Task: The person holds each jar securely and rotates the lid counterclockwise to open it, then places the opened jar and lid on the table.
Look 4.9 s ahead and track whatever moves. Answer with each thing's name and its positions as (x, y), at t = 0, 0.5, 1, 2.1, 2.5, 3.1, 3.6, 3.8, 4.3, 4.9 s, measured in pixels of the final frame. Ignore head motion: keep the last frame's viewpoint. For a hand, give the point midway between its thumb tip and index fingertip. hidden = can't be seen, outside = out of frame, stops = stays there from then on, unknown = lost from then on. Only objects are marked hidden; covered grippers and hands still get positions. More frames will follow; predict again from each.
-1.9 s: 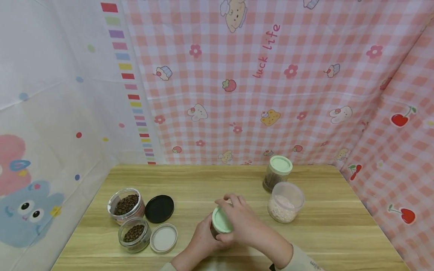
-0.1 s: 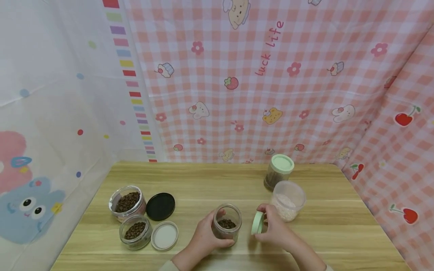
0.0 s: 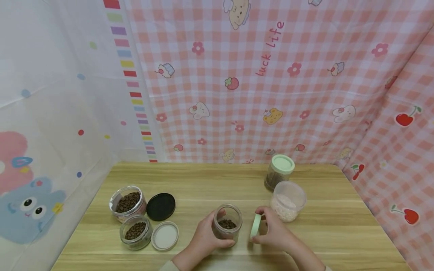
small glass jar of coffee beans: (228, 224) (228, 224) (228, 225) (221, 214) (198, 191) (188, 181) (186, 177) stops
mint green lid: (256, 227) (255, 233) (254, 236) (246, 227) (226, 206) (211, 191) (207, 187) stops
left hand: (228, 221) (228, 221) (228, 221) (220, 214) (197, 192) (189, 181) stops
right hand: (250, 220) (252, 226) (252, 232) (242, 222) (224, 202) (210, 189) (206, 185) stops

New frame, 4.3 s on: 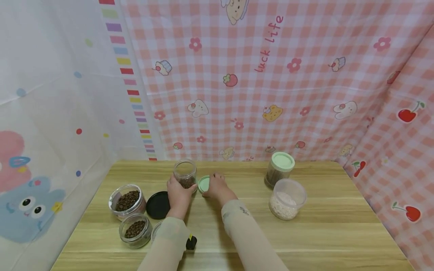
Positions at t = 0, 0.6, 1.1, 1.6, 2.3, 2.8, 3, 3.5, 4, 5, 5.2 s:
clear jar of oats: (286, 202) (286, 202) (286, 202) (286, 202) (286, 202) (286, 202) (286, 202) (288, 202) (286, 202) (254, 224) (243, 228)
clear plastic lid: (290, 193) (290, 193) (290, 193) (290, 193) (290, 193) (290, 193) (290, 193) (290, 193) (289, 193) (255, 216) (244, 220)
left hand: (186, 176) (186, 177) (186, 177) (184, 171) (240, 198) (257, 198) (262, 197) (274, 197) (274, 195) (243, 216) (233, 221)
right hand: (206, 182) (207, 184) (219, 197) (238, 208) (302, 220) (301, 203) (298, 200) (296, 199) (292, 197) (257, 220) (247, 224)

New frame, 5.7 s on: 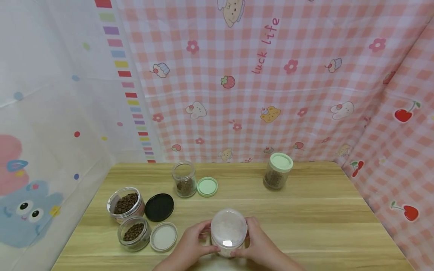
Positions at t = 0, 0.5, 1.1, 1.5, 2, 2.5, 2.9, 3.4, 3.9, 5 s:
left hand: (218, 229) (219, 227) (227, 226) stops
right hand: (233, 232) (232, 222) (221, 222) (219, 227) (219, 227) (218, 226) (217, 227) (215, 226) (215, 227) (217, 223)

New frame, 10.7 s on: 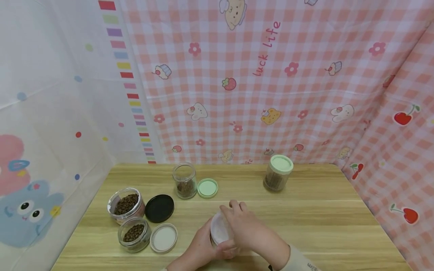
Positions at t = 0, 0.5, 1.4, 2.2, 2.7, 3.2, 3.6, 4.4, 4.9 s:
clear jar of oats: (224, 238) (224, 239) (227, 234) (227, 234) (228, 234) (227, 234) (227, 234) (215, 217) (202, 210)
clear plastic lid: (226, 228) (227, 227) (247, 203) (256, 215) (260, 232) (258, 238) (258, 238) (243, 223) (230, 215)
left hand: (227, 227) (228, 227) (226, 229) (226, 229) (226, 229) (226, 230) (223, 229) (212, 214) (199, 209)
right hand: (217, 224) (217, 222) (240, 200) (253, 211) (259, 225) (256, 235) (254, 234) (240, 218) (228, 212)

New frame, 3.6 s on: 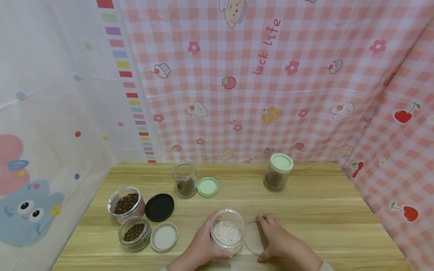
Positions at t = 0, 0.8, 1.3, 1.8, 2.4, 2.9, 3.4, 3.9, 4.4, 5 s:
clear jar of oats: (227, 233) (215, 216) (202, 209) stops
clear plastic lid: (258, 237) (243, 222) (230, 214) (230, 214) (230, 213) (232, 214) (238, 211) stops
left hand: (223, 227) (212, 213) (200, 208) (198, 208) (199, 206) (198, 197) (237, 186) (263, 173) (270, 166) (271, 167)
right hand: (254, 232) (240, 217) (229, 211) (228, 210) (228, 209) (237, 206) (279, 195) (287, 181) (285, 170) (280, 170)

